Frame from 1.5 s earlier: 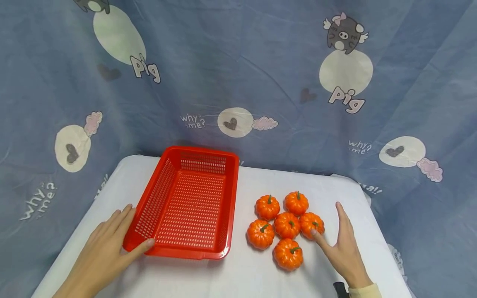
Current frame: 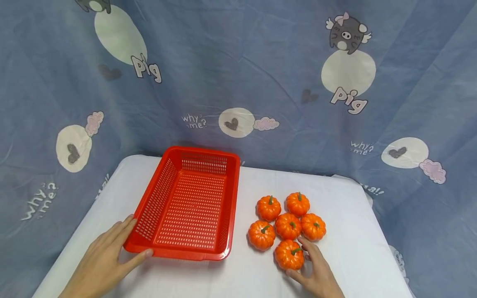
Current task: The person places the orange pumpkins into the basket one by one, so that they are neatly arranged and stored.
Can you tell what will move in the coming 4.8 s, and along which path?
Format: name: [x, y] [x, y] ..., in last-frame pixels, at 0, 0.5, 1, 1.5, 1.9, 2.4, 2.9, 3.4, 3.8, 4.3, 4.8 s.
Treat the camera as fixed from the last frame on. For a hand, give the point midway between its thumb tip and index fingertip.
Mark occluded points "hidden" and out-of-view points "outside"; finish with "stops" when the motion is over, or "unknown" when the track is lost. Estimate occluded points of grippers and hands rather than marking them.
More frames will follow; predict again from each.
small orange pumpkin: [289, 255] [289, 256] [288, 258] [280, 253] [269, 242] [249, 228] [225, 210] [199, 193] [184, 183] [169, 193] [168, 214]
right hand: [283, 252] [280, 254] [279, 256] [272, 252] [261, 242] [243, 229] [220, 211] [192, 193] [179, 182] [164, 192] [161, 213]

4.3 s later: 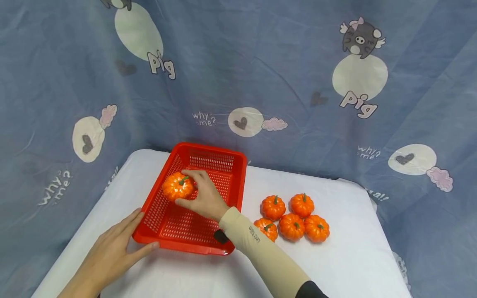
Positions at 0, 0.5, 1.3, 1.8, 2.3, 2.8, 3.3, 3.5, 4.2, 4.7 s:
small orange pumpkin: [178, 187] [176, 208] [175, 216] stops
right hand: [173, 186] [169, 207] [167, 214] [166, 214] [167, 204] [182, 199] [208, 195] [223, 196] [255, 206] [261, 221]

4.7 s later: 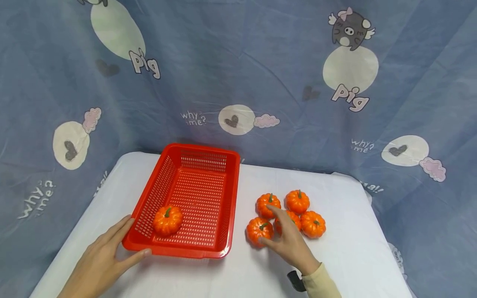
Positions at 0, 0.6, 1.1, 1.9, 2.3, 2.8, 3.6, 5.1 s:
small orange pumpkin: [259, 232] [259, 232] [259, 231] [259, 231] [259, 232] [258, 228] [257, 213] [228, 205]
right hand: [256, 221] [253, 227] [250, 229] [251, 230] [251, 231] [251, 227] [251, 214] [221, 204]

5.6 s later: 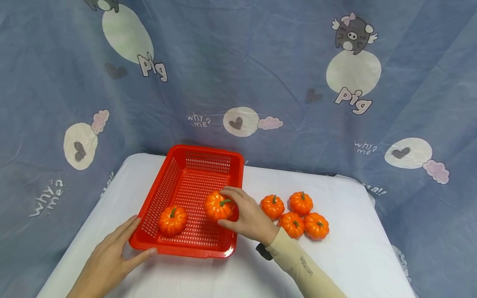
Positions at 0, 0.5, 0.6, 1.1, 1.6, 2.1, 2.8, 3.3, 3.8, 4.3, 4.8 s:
small orange pumpkin: [219, 206] [210, 208] [207, 210] [206, 218] [208, 227] stops
right hand: [211, 206] [201, 208] [199, 210] [197, 218] [199, 226] [199, 224] [198, 221] [204, 214] [224, 209] [254, 205] [283, 206]

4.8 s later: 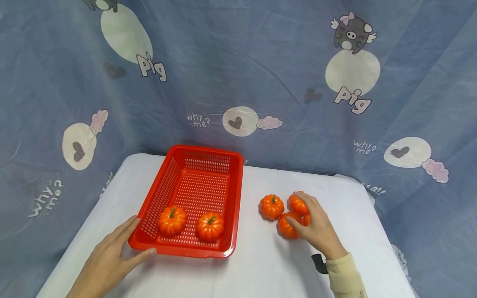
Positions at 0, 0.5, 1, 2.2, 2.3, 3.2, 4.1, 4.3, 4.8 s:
small orange pumpkin: [316, 225] [316, 225] [316, 225] [316, 225] [316, 226] [322, 224] [317, 211] [313, 207] [299, 197]
right hand: [283, 206] [306, 208] [313, 216] [310, 225] [310, 225] [316, 223] [312, 210] [309, 207] [294, 197]

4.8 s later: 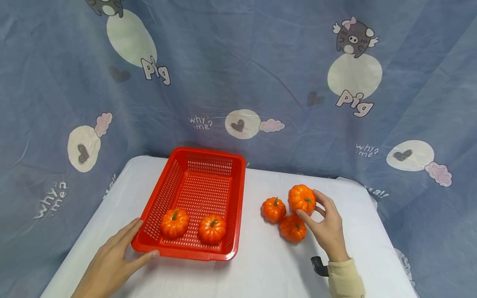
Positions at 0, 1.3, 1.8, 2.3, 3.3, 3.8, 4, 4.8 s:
small orange pumpkin: [302, 199] [231, 180] [209, 171] [188, 172] [176, 184] [176, 187] [178, 188] [180, 193]
right hand: [297, 200] [226, 181] [206, 172] [185, 169] [171, 182] [172, 185] [173, 186] [175, 190]

